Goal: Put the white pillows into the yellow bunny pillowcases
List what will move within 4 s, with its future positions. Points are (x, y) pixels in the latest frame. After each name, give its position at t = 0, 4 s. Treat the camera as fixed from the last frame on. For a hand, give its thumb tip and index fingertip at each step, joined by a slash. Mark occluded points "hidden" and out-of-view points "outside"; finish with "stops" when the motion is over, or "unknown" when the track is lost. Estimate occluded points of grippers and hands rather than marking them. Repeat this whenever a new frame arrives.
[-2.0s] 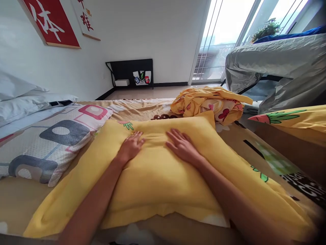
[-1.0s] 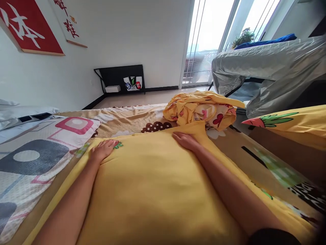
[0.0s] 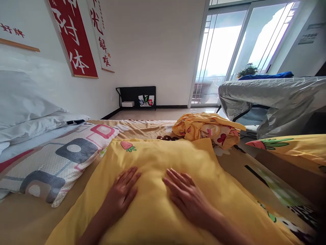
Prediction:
left hand: (135, 191)/(142, 174) (176, 167)/(176, 164)
right hand: (176, 188)/(169, 172) (268, 106)/(262, 107)

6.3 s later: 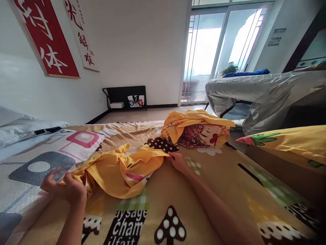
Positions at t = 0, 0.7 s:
empty yellow bunny pillowcase: (121, 170) (143, 169)
left hand: (73, 169)/(68, 161) (115, 171)/(115, 170)
right hand: (168, 157)/(166, 156) (204, 140)/(201, 143)

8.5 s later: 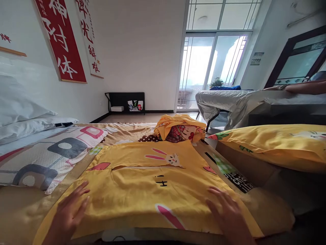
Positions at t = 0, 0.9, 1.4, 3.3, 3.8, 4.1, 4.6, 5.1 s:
left hand: (87, 200)/(92, 192) (136, 195)/(139, 184) (136, 195)/(139, 184) (128, 181)/(132, 173) (142, 185)/(146, 176) (117, 190)/(119, 180) (130, 184)/(131, 174) unknown

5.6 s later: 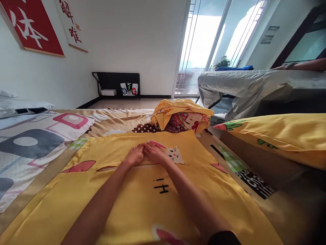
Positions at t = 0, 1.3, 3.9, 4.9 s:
left hand: (143, 151)/(144, 144) (131, 139)/(130, 135) (140, 203)/(147, 183) (131, 193)/(136, 176)
right hand: (144, 150)/(143, 144) (150, 139)/(151, 135) (122, 233)/(114, 221) (146, 194)/(145, 175)

